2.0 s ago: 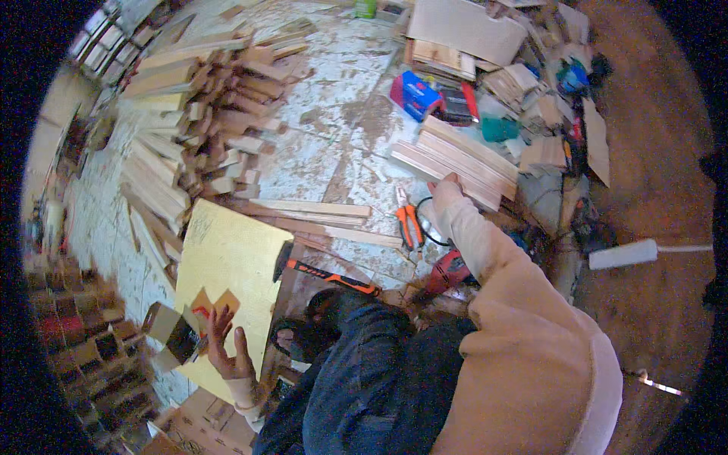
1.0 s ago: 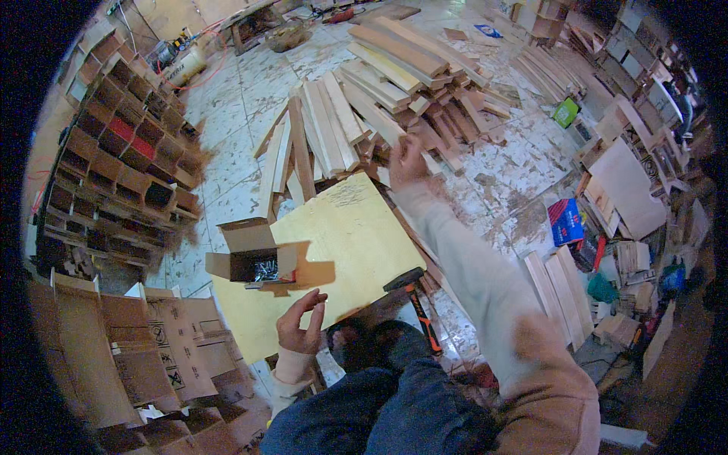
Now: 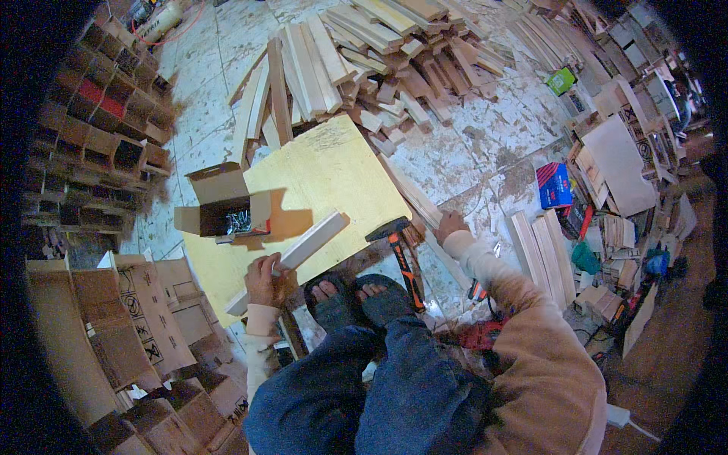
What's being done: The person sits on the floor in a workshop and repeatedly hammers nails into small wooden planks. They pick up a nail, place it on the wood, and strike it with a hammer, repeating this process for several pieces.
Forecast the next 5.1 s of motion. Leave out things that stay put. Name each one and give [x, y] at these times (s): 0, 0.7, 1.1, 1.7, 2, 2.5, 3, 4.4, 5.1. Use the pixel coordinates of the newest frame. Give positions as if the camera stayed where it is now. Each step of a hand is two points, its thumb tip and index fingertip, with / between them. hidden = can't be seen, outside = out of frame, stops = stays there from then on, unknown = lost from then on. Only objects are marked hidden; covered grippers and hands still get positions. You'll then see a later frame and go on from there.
pale wooden plank: [298, 255] [243, 256] [264, 247] [294, 244] [295, 244] [294, 241] [295, 240] [304, 232] [300, 234]
thin wooden strip: [412, 193] [362, 194] [303, 267] [300, 254] [298, 256] [297, 251] [298, 251] hidden hidden
left hand: [285, 273]/[273, 252] [237, 315]/[215, 298] [247, 293]/[227, 272] [284, 265]/[279, 252] [254, 291]/[235, 286] [247, 296]/[233, 293] [243, 300]/[234, 296] [247, 210]/[245, 207] [233, 200]/[231, 195]
right hand: [433, 231]/[447, 216] [427, 226]/[432, 207] [360, 259]/[347, 242] [357, 215]/[349, 198] [360, 211]/[352, 200] [364, 208]/[356, 198] [367, 209]/[358, 201] [360, 218]/[347, 209] [362, 219]/[345, 208]

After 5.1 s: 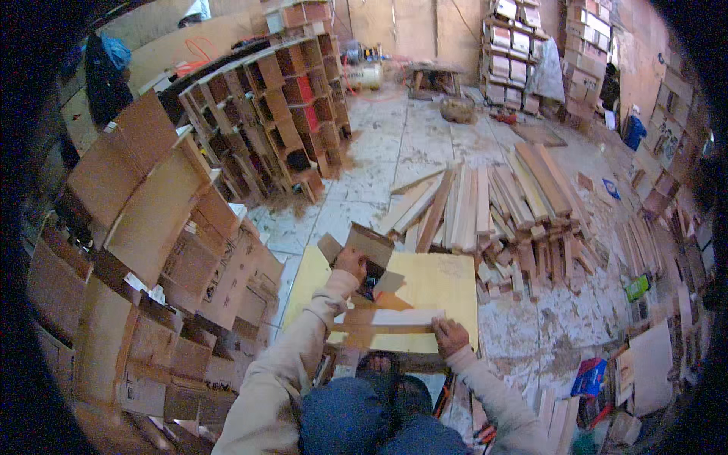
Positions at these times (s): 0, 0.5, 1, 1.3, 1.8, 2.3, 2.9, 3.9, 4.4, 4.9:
orange and black hammer: [444, 395] [444, 395] [452, 375] [471, 345] [550, 387] [443, 343] [449, 346] [389, 342] [355, 334] [339, 327]
small nail: hidden hidden hidden hidden hidden hidden hidden [332, 259] [331, 314] [329, 316]
left hand: [363, 261]/[364, 256] [428, 307]/[430, 301] [431, 321]/[431, 315] [431, 321]/[427, 310] [419, 313]/[421, 299] [416, 314]/[420, 300] [358, 264]/[356, 263] [334, 261]/[334, 255] [326, 317]/[326, 312] [325, 320]/[316, 305]
right hand: [440, 334]/[434, 320] [439, 333]/[434, 319] [444, 390]/[454, 386] [464, 370]/[457, 376] [487, 378]/[473, 380] [439, 372]/[448, 375] [447, 369]/[448, 374] [399, 367]/[402, 371] [373, 359]/[381, 364] [360, 350]/[371, 357]

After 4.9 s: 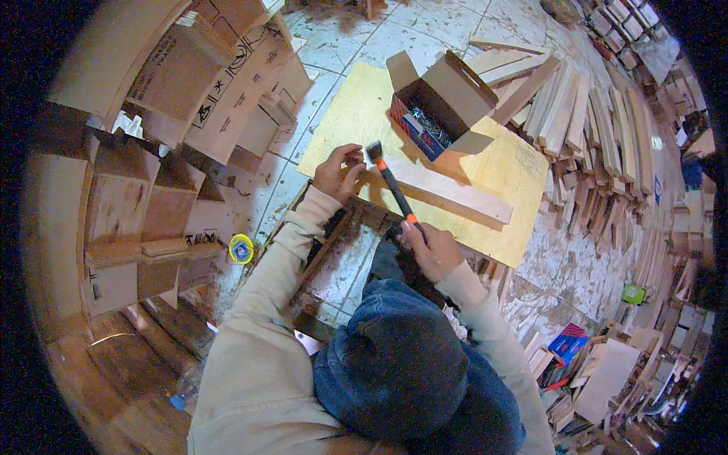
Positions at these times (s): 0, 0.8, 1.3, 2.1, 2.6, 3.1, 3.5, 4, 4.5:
orange and black hammer: [397, 195] [505, 247] [545, 266] [511, 244] [516, 218] stops
pale wooden plank: [438, 185] [503, 216] [493, 215] [427, 168] [430, 200] [430, 200] [430, 200] [424, 206] [425, 205]
thin wooden strip: hidden hidden hidden [405, 181] [420, 203] [420, 203] [420, 203] hidden hidden
tan wooden plank: hidden hidden hidden hidden hidden [577, 128] [488, 200] [430, 191] [430, 190]
small nail: [367, 164] [456, 205] hidden hidden hidden hidden hidden hidden hidden
left hand: [360, 168]/[355, 144] [434, 215]/[443, 179] [431, 217]/[440, 178] [443, 183]/[433, 129] [529, 245]/[569, 228] [482, 213]/[495, 190] [378, 107]/[385, 86] [345, 162]/[334, 150] [332, 180]/[329, 162]
right hand: [406, 228]/[412, 237] [490, 290]/[480, 302] [501, 314]/[487, 316] [488, 270]/[492, 274] [533, 174]/[545, 177] [568, 168]/[566, 171] [558, 267]/[558, 255] [498, 233]/[508, 218] [499, 233]/[507, 220]

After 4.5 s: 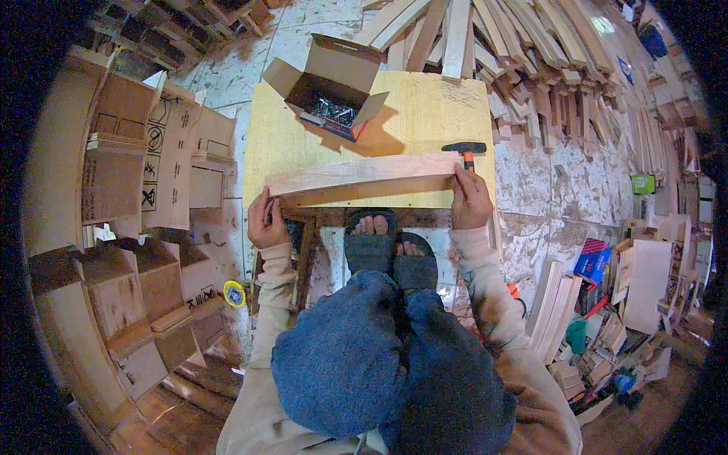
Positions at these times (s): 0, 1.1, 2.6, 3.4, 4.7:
orange and black hammer: [468, 159] [468, 159] [468, 159] [464, 181] [445, 240]
pale wooden plank: [364, 188] [347, 175] [367, 170] [351, 171] [355, 164]
tan wooden plank: [364, 171] [347, 161] [368, 156] [350, 159] [355, 154]
small nail: hidden hidden [379, 109] [425, 151] hidden
left hand: [275, 202]/[265, 188] [253, 183]/[247, 167] [381, 119]/[385, 108] [420, 157]/[418, 143] [331, 92]/[330, 88]
right hand: [457, 180]/[458, 164] [442, 175]/[433, 153] [423, 183]/[428, 155] [464, 224]/[459, 235] [443, 266]/[443, 269]

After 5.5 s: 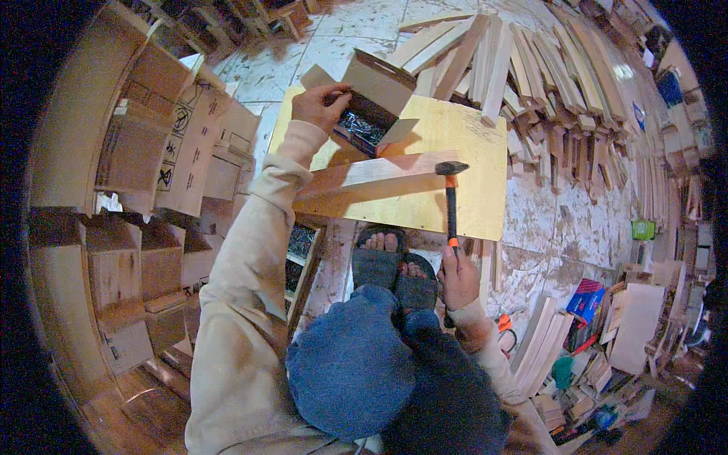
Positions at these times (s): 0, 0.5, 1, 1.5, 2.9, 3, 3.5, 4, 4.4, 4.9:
orange and black hammer: [452, 210] [366, 213] [324, 202] [412, 204] [600, 352] [459, 219] [483, 235] [482, 247] stops
pale wooden plank: [378, 179] [377, 181] [369, 182] [400, 181] [462, 173] [464, 173] [471, 175] [502, 282] [541, 354] hidden
tan wooden plank: [378, 169] [377, 171] [368, 172] [400, 172] [462, 164] [464, 164] [468, 165] [506, 274] [547, 355] hidden
small nail: [346, 93] [304, 165] [295, 190] hidden hidden hidden hidden hidden hidden hidden
left hand: [349, 98]/[348, 88] [300, 169]/[301, 161] [296, 194]/[285, 180] [332, 208]/[328, 179] [400, 204]/[391, 177] [400, 205]/[391, 178] [411, 197]/[409, 173] [440, 244]/[475, 189] [416, 224]/[424, 202] [604, 400]/[639, 337]
right hand: [445, 250]/[441, 255] [381, 247]/[386, 247] [345, 241]/[364, 248] [420, 248]/[422, 249] [480, 310]/[472, 303] [448, 274]/[448, 276] [470, 267]/[479, 263] [533, 291]/[515, 276] [543, 343]/[535, 338] [511, 217]/[516, 219]

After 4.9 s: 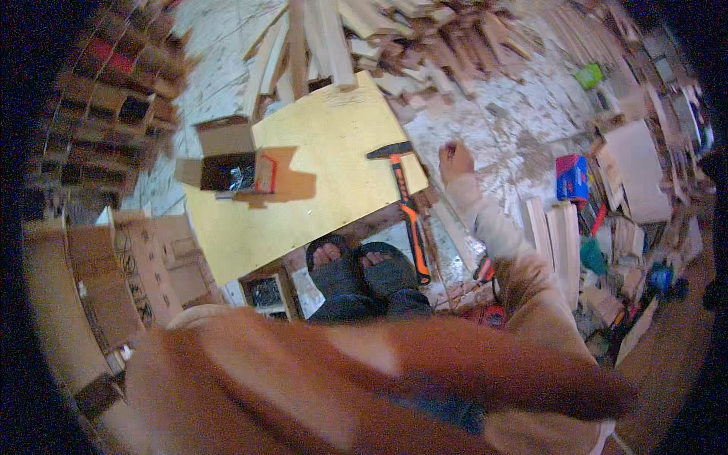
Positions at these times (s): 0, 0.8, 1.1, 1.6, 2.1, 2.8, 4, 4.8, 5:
light wooden plank: hidden [421, 108] [422, 146] [347, 223] [274, 207] [282, 204] stops
thin wooden strip: hidden hidden hidden [434, 185] [438, 144] [314, 199] [293, 214] stops
left hand: outside/[468, 372] [306, 225]/[317, 207] [352, 218]/[357, 187] [326, 243]/[324, 214] [260, 255]/[249, 235] [274, 231]/[266, 207] [233, 260]/[222, 255] [233, 265]/[225, 258] [219, 256]/[206, 250]
right hand: [440, 150]/[447, 149] [455, 130]/[462, 128] [495, 207]/[499, 190] [458, 230]/[467, 218] [490, 194]/[484, 195] [350, 183]/[348, 170] [366, 171]/[361, 162] [369, 184]/[352, 168] [368, 185]/[350, 168]

